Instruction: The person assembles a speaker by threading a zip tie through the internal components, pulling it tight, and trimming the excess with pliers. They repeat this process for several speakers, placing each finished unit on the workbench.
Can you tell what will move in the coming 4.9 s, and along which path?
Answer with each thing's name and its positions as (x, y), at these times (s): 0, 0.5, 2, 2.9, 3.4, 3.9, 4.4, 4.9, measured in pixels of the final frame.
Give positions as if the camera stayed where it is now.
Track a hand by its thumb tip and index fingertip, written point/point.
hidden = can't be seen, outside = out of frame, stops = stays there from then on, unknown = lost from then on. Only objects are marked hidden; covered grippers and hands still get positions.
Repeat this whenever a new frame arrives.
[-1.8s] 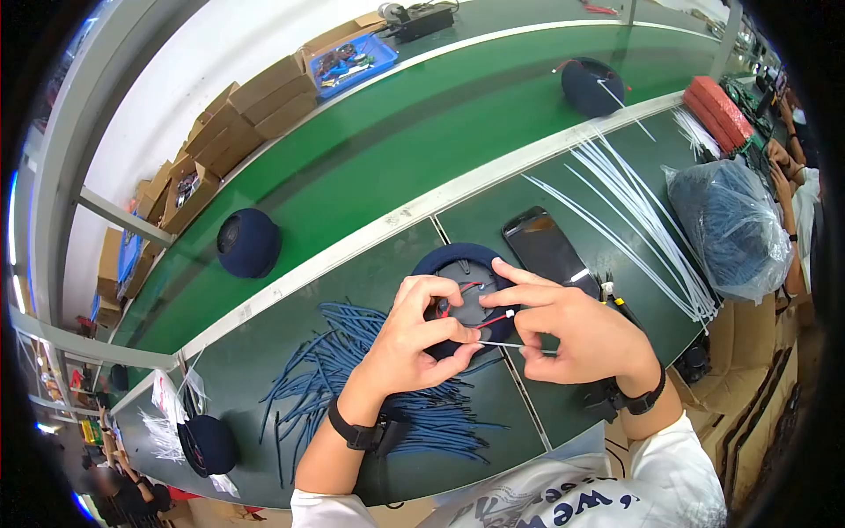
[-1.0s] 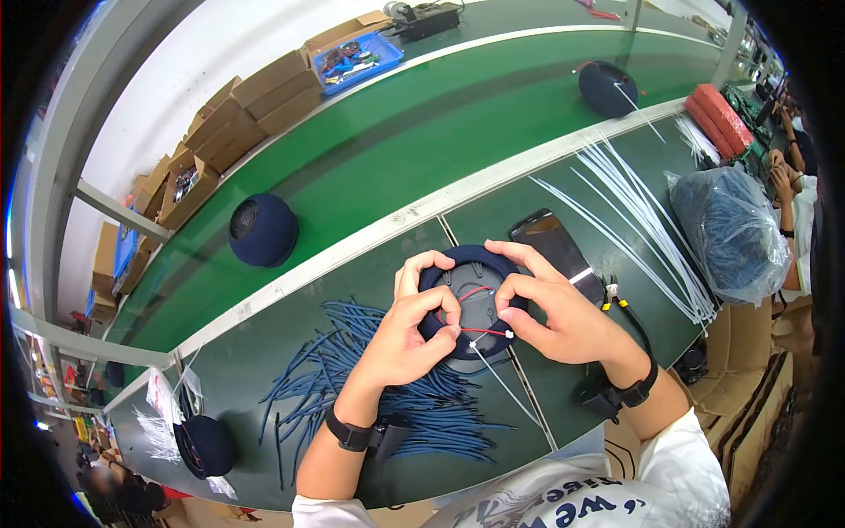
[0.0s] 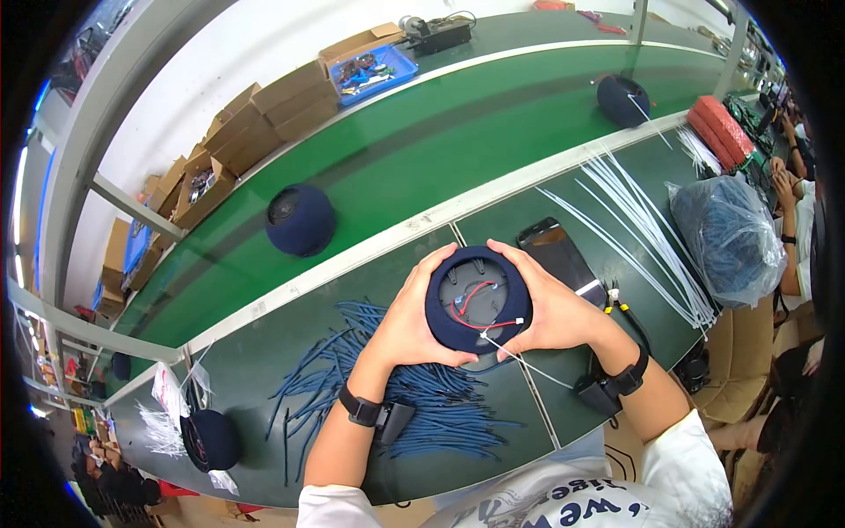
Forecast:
navy fabric-covered round speaker: (478, 300) (474, 302) (366, 294) (476, 267) stops
white zip tie: (523, 363) (521, 371) (420, 337) (577, 278) stops
thin blue strip: hidden hidden hidden hidden (324, 347) (385, 338) (496, 317) (469, 301)
left hand: (473, 360)/(451, 246) (472, 349)/(456, 300) (390, 348)/(316, 258) (348, 375)/(330, 347) (326, 361)/(318, 351) (320, 344)/(322, 335) (481, 340)/(496, 330) (457, 304)/(450, 282)
right hand: (501, 357)/(491, 243) (530, 335)/(540, 287) (711, 349)/(717, 346) (743, 385)/(746, 383) (637, 136)/(639, 133) (604, 120)/(607, 127) (514, 287)/(495, 270) (483, 297)/(482, 283)

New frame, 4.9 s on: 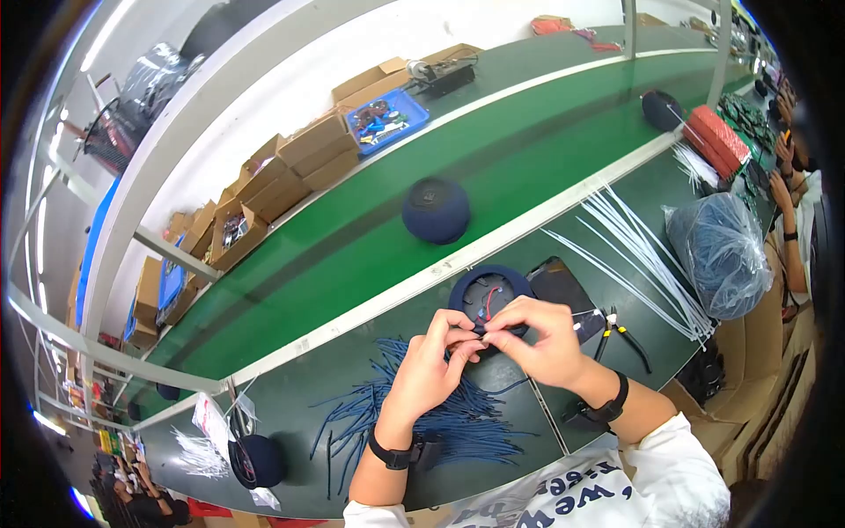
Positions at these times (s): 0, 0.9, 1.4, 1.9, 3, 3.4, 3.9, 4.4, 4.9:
navy fabric-covered round speaker: (491, 301) (492, 315) (468, 306) (474, 301) (448, 265) (409, 227) (484, 195) stops
navy fabric-covered round speaker: (436, 210) (436, 210) (436, 210) (436, 210) (436, 210) (436, 210) (511, 173) (476, 298) (481, 326)
white zip tie: (581, 313) (569, 285) (560, 266) (556, 260) (506, 213) (409, 186) (490, 152) stops
white zip tie: hidden hidden hidden hidden hidden (591, 257) (623, 268) (614, 280) (610, 311)
thin blue strip: (482, 338) (536, 310) (496, 351) (529, 352) hidden hidden hidden hidden hidden
left hand: (473, 341)/(466, 324) (491, 366)/(479, 294) (464, 344)/(475, 341) (474, 341)/(489, 337) (451, 311)/(409, 249) (427, 245)/(381, 197) (541, 178)/(496, 138) (451, 271)/(470, 292) (511, 302)/(514, 271)
right hand: (492, 335)/(490, 325) (514, 316)/(509, 304) (500, 366)/(499, 356) (504, 350)/(500, 340) (571, 261)/(574, 257) (605, 264)/(608, 262) (646, 248)/(643, 246) (630, 288)/(626, 283) (619, 318)/(614, 308)

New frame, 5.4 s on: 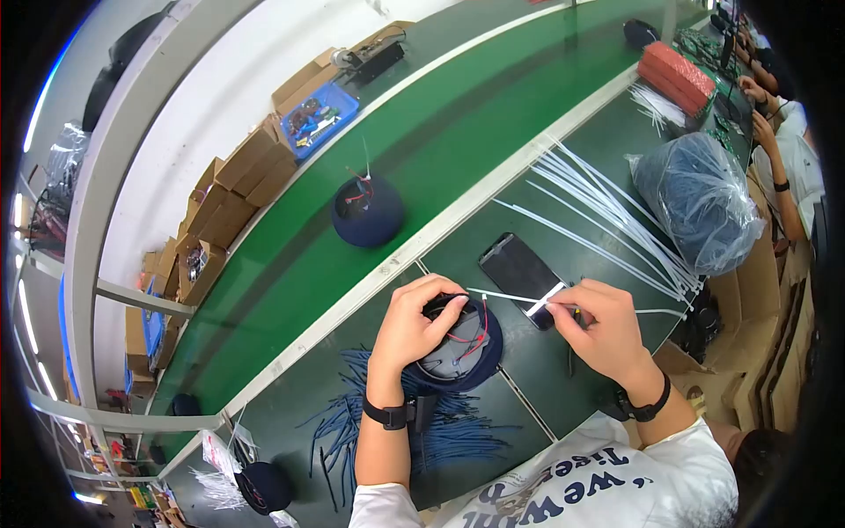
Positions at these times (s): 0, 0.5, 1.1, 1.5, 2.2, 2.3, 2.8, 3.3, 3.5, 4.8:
navy fabric-covered round speaker: (456, 343) (456, 343) (456, 347) (460, 351) (446, 361) (444, 362) (445, 362) (450, 358) (457, 358) (473, 353)
white zip tie: (554, 305) (556, 320) (549, 319) (588, 313) (524, 313) (510, 308) (492, 307) (483, 304) stops
left hand: (461, 300)/(459, 295) (459, 303)/(456, 298) (463, 308)/(461, 299) (471, 315)/(471, 305) (469, 312)/(469, 302) (467, 311)/(467, 302) (467, 311)/(466, 302) (470, 308)/(469, 300) stops
right hand: (557, 311)/(554, 304) (555, 327)/(555, 321) (549, 324)/(549, 319) (507, 318)/(506, 305) (501, 311)/(508, 307) (512, 311)/(521, 307) (495, 309)/(505, 306) (493, 307)/(500, 306) (491, 304)/(495, 302) (492, 301)/(487, 297)

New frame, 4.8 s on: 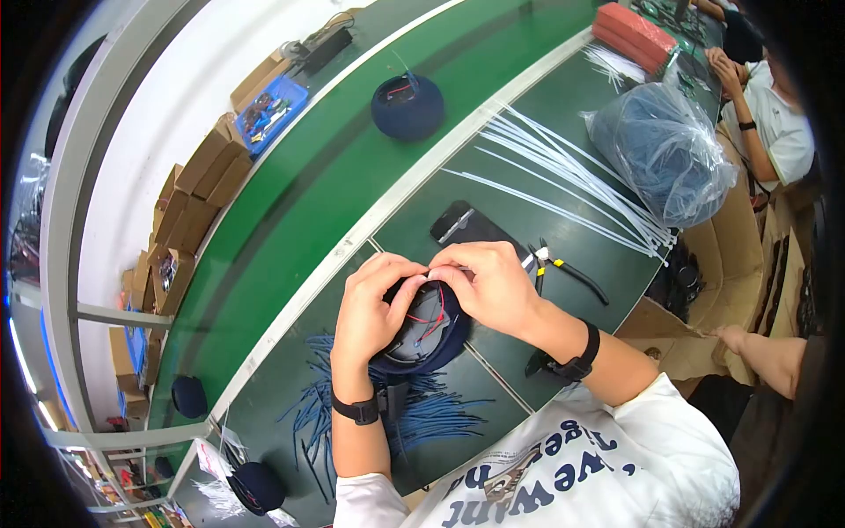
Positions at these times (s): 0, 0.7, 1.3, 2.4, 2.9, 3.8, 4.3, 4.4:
navy fabric-covered round speaker: (422, 326) (434, 330) (408, 320) (408, 320) (412, 321) (397, 325) (417, 322) (418, 323)
white zip tie: (429, 273) (449, 292) (467, 311) (458, 322) (464, 329) (467, 316) (468, 377) (468, 375)
left hand: (422, 279)/(421, 270) (430, 292)/(422, 260) (462, 335)/(462, 324) (467, 347)/(462, 333) (452, 337)/(414, 288) (451, 343)/(439, 334) (438, 376)/(372, 282) (443, 375)/(377, 281)
right hand: (438, 270)/(434, 267) (450, 284)/(456, 269) (480, 319)/(473, 313) (477, 333)/(472, 329) (486, 312)/(487, 311) (492, 291)/(496, 291) (474, 352)/(431, 268) (463, 369)/(422, 266)

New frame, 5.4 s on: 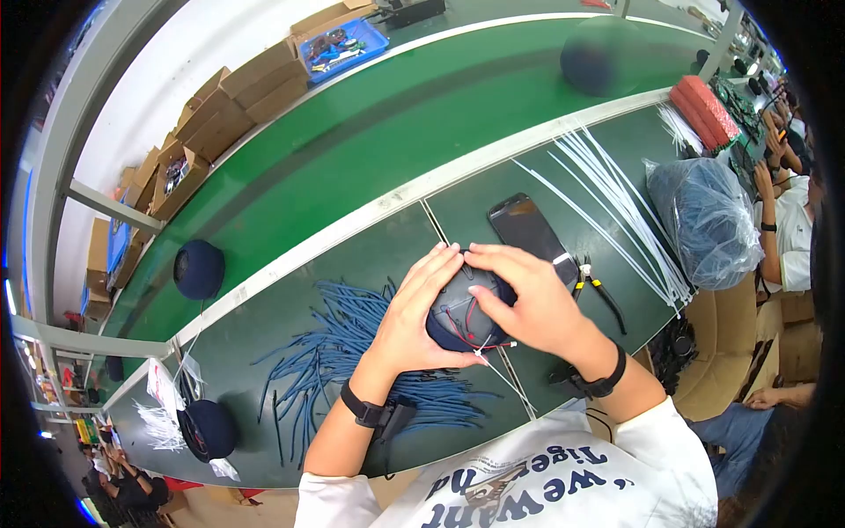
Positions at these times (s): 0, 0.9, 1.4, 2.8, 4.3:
thin blue strip: hidden hidden hidden (357, 290) (478, 328)
left hand: (481, 356)/(464, 257) (457, 339)/(444, 258) (460, 348)/(444, 306) (356, 299)/(355, 282) (471, 330)/(472, 311)
right hand: (481, 296)/(472, 259) (493, 316)/(482, 261) (489, 369)/(499, 342) (559, 356)/(565, 332) (493, 328)/(490, 313)

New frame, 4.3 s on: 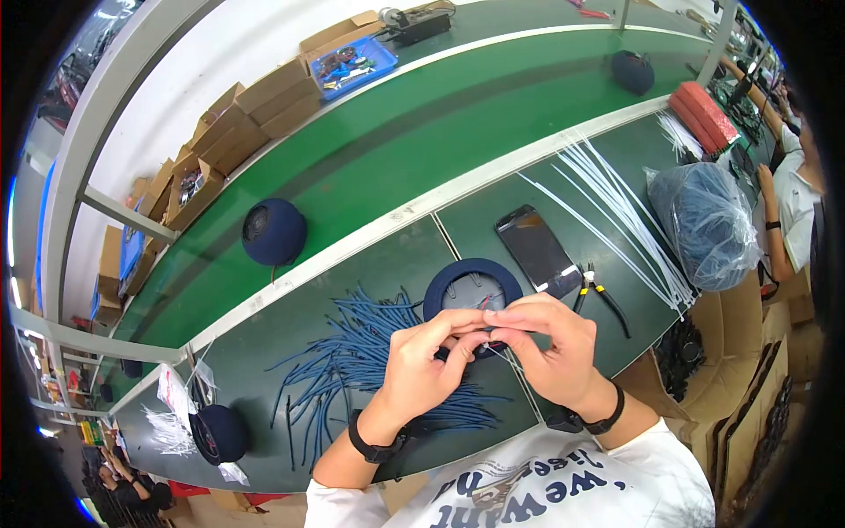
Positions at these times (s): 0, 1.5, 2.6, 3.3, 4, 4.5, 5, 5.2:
navy fabric-covered round speaker: (473, 304) (478, 300) (468, 292) (475, 298) (444, 278) (275, 214) (286, 212) (286, 212)
navy fabric-covered round speaker: (273, 231) (273, 231) (273, 231) (273, 231) (273, 231) (273, 231) (273, 231) (378, 152)
white zip tie: (508, 363) hidden (562, 281) (566, 281) (542, 261) (311, 166) (306, 161) (306, 161)
thin blue strip: (486, 329) (538, 359) (516, 359) (523, 356) (498, 346) hidden hidden hidden
left hand: (480, 332)/(481, 314) (471, 352)/(474, 294) (467, 336)/(471, 339) (474, 339)/(488, 352) (463, 314)/(445, 315) (308, 229)/(242, 209) (401, 190)/(361, 131) (409, 179)/(364, 126)
right hand: (501, 329)/(497, 314) (512, 351)/(513, 335) (494, 350)/(497, 329) (497, 349)/(503, 340) (481, 357)/(474, 319) (535, 297)/(533, 276) (599, 237)/(602, 232) (598, 233)/(600, 227)

